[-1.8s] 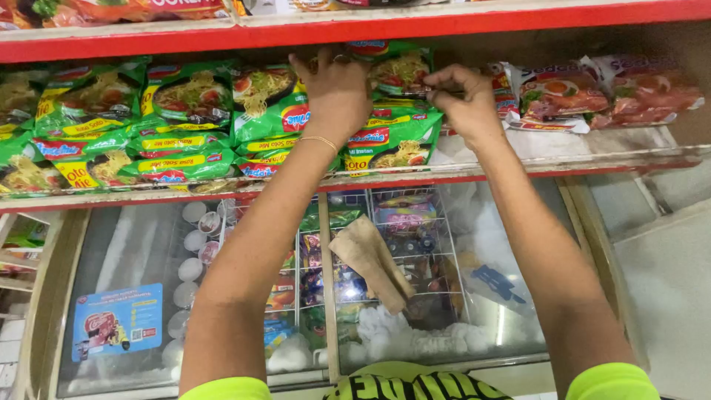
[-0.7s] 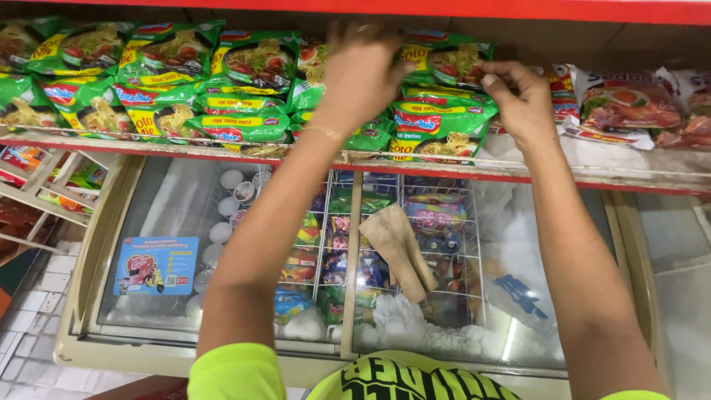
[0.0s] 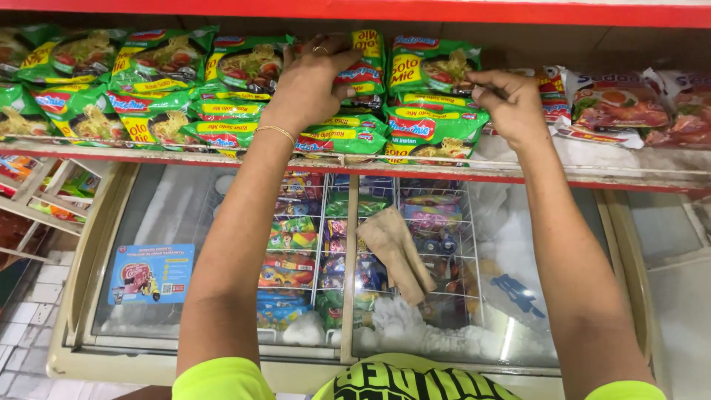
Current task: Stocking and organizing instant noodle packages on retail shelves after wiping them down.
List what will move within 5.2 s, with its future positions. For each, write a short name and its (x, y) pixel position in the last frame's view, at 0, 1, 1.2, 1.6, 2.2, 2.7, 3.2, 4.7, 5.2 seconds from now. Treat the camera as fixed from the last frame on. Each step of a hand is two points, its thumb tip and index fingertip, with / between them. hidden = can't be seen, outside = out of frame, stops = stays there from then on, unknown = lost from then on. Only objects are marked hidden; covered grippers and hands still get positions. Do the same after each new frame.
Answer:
red cardboard box of green packets: (144, 394) (144, 394) (144, 394) (144, 394) (144, 394) outside outside outside outside
green Indomie Soto Mie noodle pack: (434, 64) (432, 81) (432, 81) hidden hidden hidden hidden hidden hidden
left hand: (346, 94)/(358, 54) (352, 269)/(354, 257) (305, 397)/(303, 393) outside outside outside outside outside outside
right hand: (478, 95)/(470, 76) (405, 249)/(410, 238) (388, 296)/(391, 262) (388, 283)/(389, 274) outside outside outside outside outside

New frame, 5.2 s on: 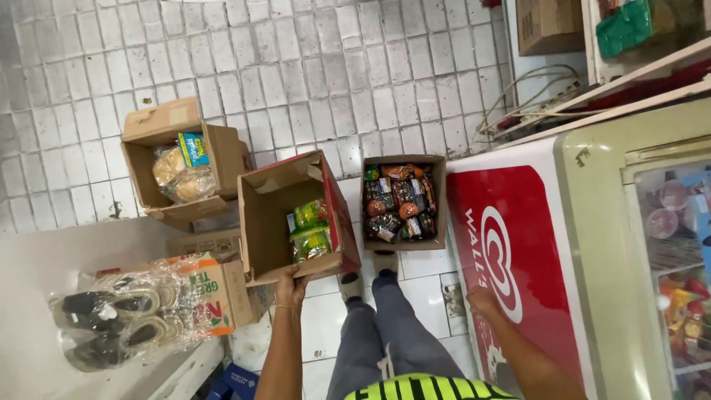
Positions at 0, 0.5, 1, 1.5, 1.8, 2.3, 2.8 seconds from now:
red cardboard box of green packets: (298, 220) (290, 234) (277, 245) (277, 245) (277, 245) (277, 245) hidden
brown cardboard box of black and orange noodle packs: (404, 202) (404, 202) (389, 214) (408, 219) (425, 231) (372, 207) (322, 194)
left hand: (295, 265)/(292, 265) (302, 261)/(287, 253) (346, 224)/(340, 225) (350, 219)/(346, 227) (355, 248)/(349, 251) (308, 281)/(307, 286) (280, 263)/(276, 269)
right hand: (468, 295)/(466, 293) (404, 228)/(408, 223) (412, 223)/(426, 220) (444, 228)/(453, 231) (472, 251)/(481, 264) (438, 233)/(452, 238) (382, 220)/(388, 216)

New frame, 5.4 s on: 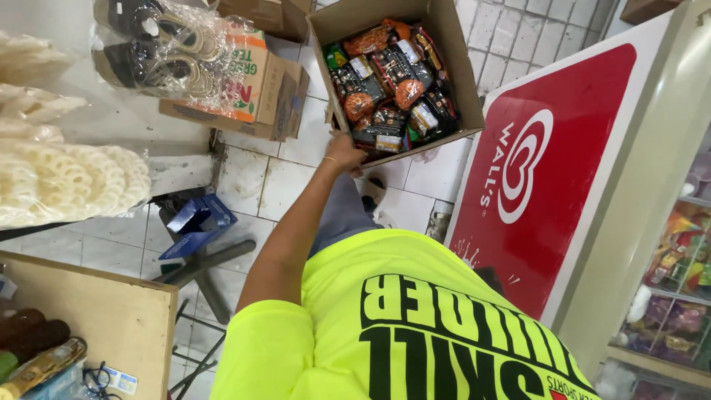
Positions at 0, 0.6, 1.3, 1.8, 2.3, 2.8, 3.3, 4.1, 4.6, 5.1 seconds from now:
beige wiping cloth: hidden hidden hidden outside (447, 243) (465, 320) outside outside outside outside
brown cardboard box of black and orange noodle packs: (394, 80) (387, 80) (405, 121) (450, 146) (455, 186) stops
left hand: (363, 163)/(358, 156) (361, 155)/(349, 150) (366, 195)/(368, 171) (395, 203)/(390, 163) (445, 236)/(445, 226) (473, 302)/(475, 297) outside outside outside outside

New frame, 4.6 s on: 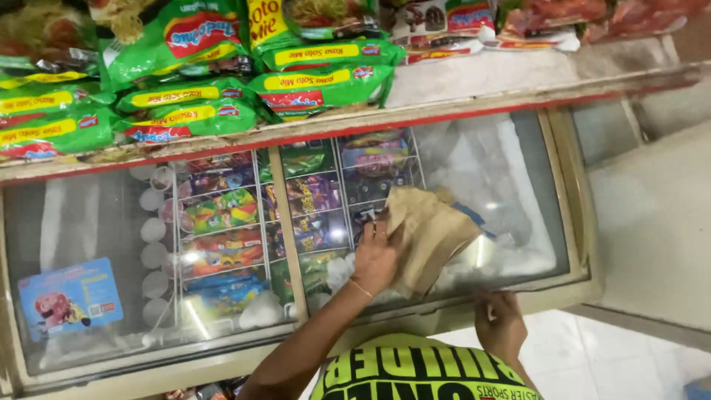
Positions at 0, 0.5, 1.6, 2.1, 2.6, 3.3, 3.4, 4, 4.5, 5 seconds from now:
beige wiping cloth: (428, 236) (426, 243) (337, 265) (282, 249) (235, 235) (61, 215) (46, 281) (177, 348) (242, 210) (284, 281)
left hand: (399, 243)/(402, 223) (315, 300)/(311, 274) (291, 337)/(291, 327) (263, 391)/(262, 384) (224, 398)/(223, 392) outside outside (194, 376)/(180, 364) (254, 258)/(246, 229) (306, 327)/(292, 307)
right hand: (479, 305)/(476, 296) (369, 248)/(407, 222) (361, 276)/(344, 261) (357, 99)/(358, 85) (269, 239)/(258, 232) (95, 227)/(89, 214) (83, 291)/(70, 282) (222, 370)/(222, 359) (274, 241)/(266, 231) (312, 310)/(310, 299)

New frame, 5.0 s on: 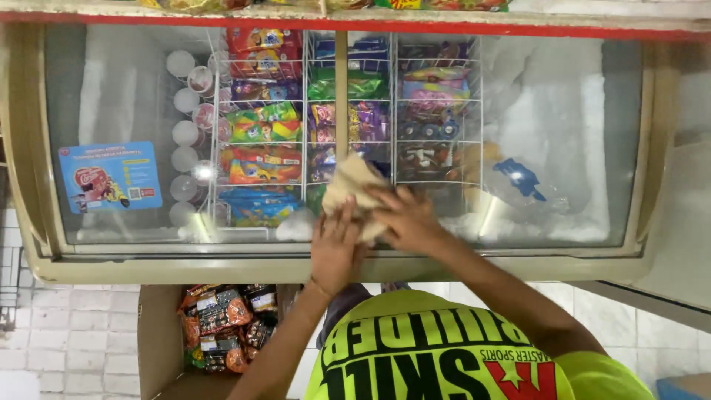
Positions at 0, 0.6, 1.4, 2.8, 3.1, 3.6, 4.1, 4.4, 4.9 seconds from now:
beige wiping cloth: (355, 191) (370, 128) (582, 206) (586, 236) (529, 234) (410, 223) (329, 80) (362, 71) (388, 204)
left hand: (369, 242)/(361, 218) (385, 177)/(374, 156) (554, 248)/(571, 224) (556, 274)/(573, 256) (509, 284)/(522, 261) (430, 273)/(422, 246) (363, 130)/(346, 96) (379, 129)/(374, 107) (396, 266)/(392, 239)
right hand: (379, 226)/(379, 214) (392, 162)/(386, 153) (560, 247)/(577, 228) (570, 270)/(576, 260) (519, 274)/(530, 267) (429, 256)/(432, 249) (361, 108)/(351, 101) (389, 115)/(390, 100) (400, 238)/(408, 235)

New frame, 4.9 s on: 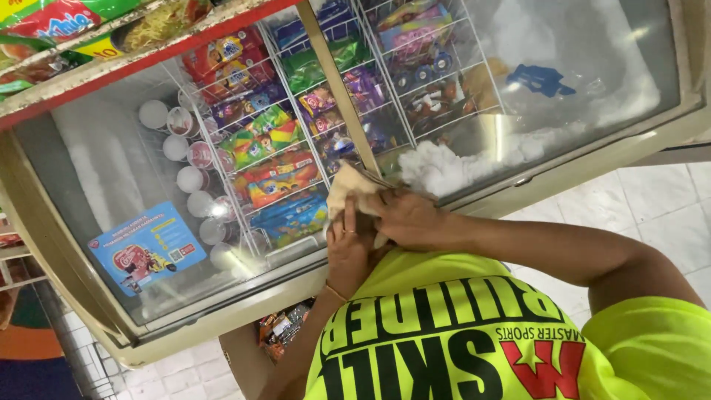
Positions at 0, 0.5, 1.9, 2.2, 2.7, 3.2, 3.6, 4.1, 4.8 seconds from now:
beige wiping cloth: (355, 191) (415, 194) (650, 86) outside (521, 52) (427, 148) (390, 159) (337, 174) (359, 176)
left hand: (389, 245)/(376, 221) (446, 241)/(434, 221) (616, 119)/(634, 92) (448, 152)/(449, 141) (396, 229)/(381, 217) (374, 245)/(366, 234) (381, 250)/(370, 238) (332, 277)/(338, 242) (317, 316)/(346, 296)
right hand: (377, 220)/(384, 214) (445, 230)/(439, 222) (635, 126)/(645, 97) outside outside (454, 148)/(436, 145) (399, 0)/outside (357, 220)/(346, 181) (349, 304)/(346, 306)

